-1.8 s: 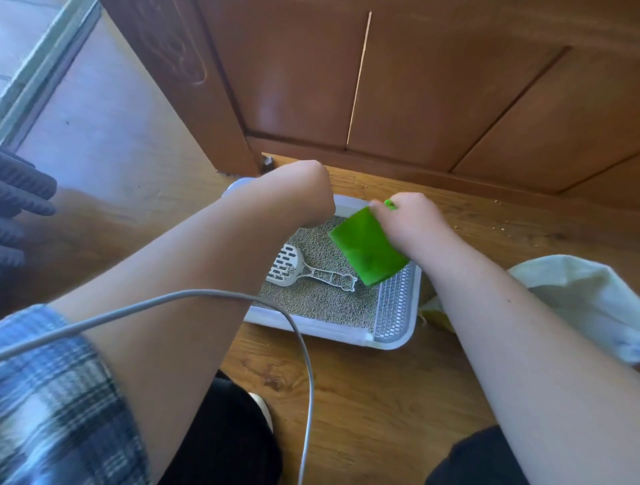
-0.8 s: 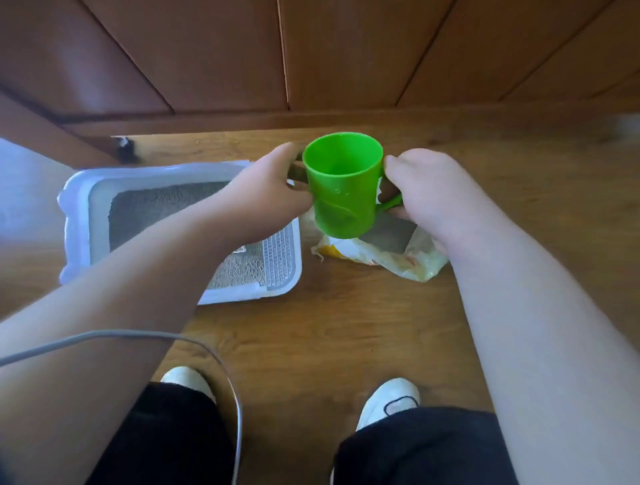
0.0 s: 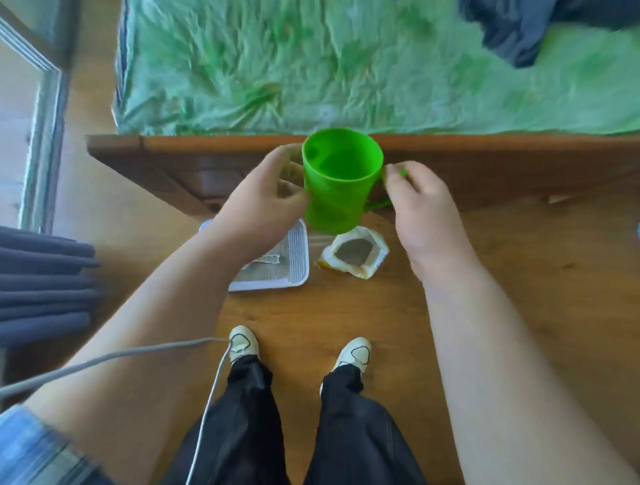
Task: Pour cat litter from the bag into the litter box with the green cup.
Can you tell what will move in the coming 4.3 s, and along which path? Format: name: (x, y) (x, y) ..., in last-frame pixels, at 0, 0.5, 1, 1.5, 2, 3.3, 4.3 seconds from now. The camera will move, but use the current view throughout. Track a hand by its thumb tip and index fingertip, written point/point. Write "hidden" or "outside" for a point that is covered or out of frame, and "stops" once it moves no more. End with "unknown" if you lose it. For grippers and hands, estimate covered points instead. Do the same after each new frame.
green plastic cup: (340, 180) hidden hidden hidden hidden hidden outside

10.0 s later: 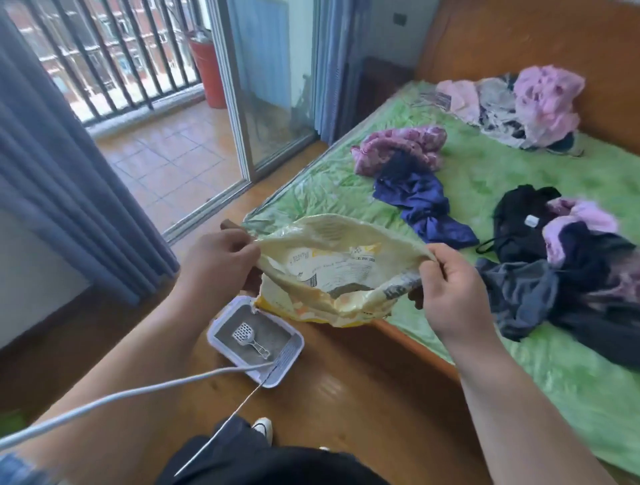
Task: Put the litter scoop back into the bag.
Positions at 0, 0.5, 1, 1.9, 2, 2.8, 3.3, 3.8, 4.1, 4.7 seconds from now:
yellow and white cat litter bag: (338, 272) (133, 298) outside outside outside outside outside stops
left hand: (251, 250)/(262, 260) outside/(13, 311) outside outside outside outside outside outside outside (198, 310)/(200, 299)
right hand: (425, 261)/(413, 267) (220, 247)/(207, 255) outside outside outside outside outside outside (54, 306)/(49, 295) (233, 313)/(233, 302)

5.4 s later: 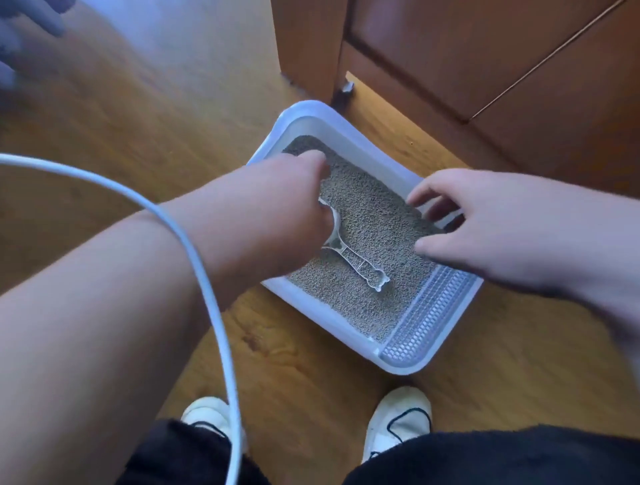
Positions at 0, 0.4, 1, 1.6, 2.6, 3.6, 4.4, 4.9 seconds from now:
white slotted litter scoop: (340, 245) (340, 245) (340, 244) (366, 221) (357, 201) (372, 218) (334, 192) outside
left hand: (322, 198)/(320, 170) (307, 215)/(304, 198) (305, 221)/(306, 205) (360, 259)/(360, 199) (318, 144)/(324, 137) (245, 79)/(320, 120) (194, 218)/(199, 227) unknown
right hand: (413, 243)/(400, 203) (384, 272)/(382, 250) (367, 274)/(372, 255) (376, 215)/(384, 205) (369, 211)/(368, 143) (335, 170)/(342, 169) (346, 234)/(338, 178) unknown

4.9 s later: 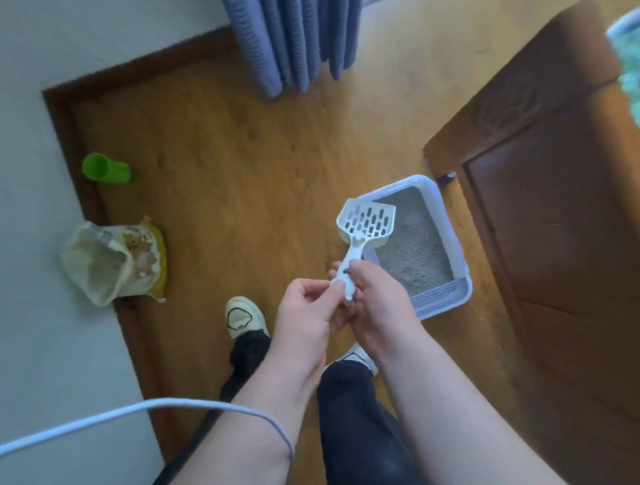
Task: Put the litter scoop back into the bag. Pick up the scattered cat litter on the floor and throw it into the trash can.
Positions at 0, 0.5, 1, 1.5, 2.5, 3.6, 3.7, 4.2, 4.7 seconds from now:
white slotted litter scoop: (359, 238) (179, 263) (115, 270) (120, 264) (120, 264) hidden hidden hidden hidden
left hand: (340, 287)/(333, 289) (130, 329)/(134, 324) (30, 313)/(42, 308) (42, 335)/(50, 314) (430, 400)/(435, 350) (467, 376)/(479, 362) (467, 364)/(477, 353) (457, 358)/(457, 354) (456, 343)/(461, 353)
right hand: (347, 271)/(334, 271) (138, 313)/(135, 295) (37, 301)/(41, 300) (79, 301)/(85, 289) (513, 431)/(515, 381) (485, 411)/(494, 398) (485, 397)/(493, 386) (477, 378)/(477, 373) (504, 358)/(506, 354)

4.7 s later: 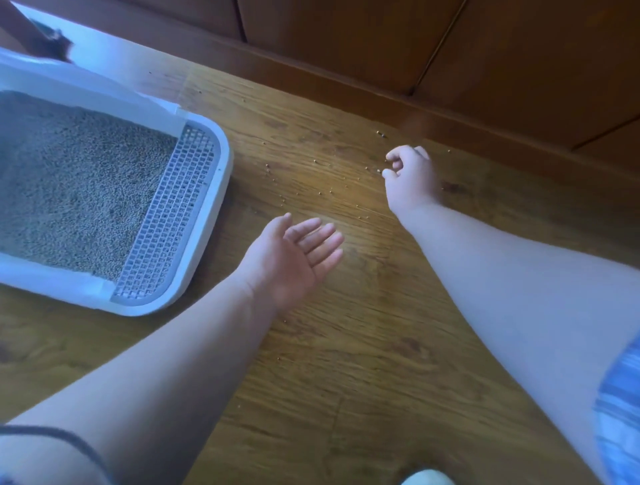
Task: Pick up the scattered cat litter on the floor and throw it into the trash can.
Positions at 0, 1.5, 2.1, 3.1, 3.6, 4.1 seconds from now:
small bunch of litter pellets: (378, 170) (299, 266) (274, 252) (281, 264) (266, 263) (275, 279)
left hand: (294, 220)/(323, 226) (270, 254)/(293, 238) (247, 229)/(272, 213) (255, 241)/(287, 231) (241, 243)/(271, 230) (245, 259)/(276, 246)
right hand: (391, 169)/(387, 160) (339, 203)/(329, 209) (345, 173)/(337, 180) (278, 183)/(274, 185) (272, 158)/(268, 159) (268, 160)/(268, 169)

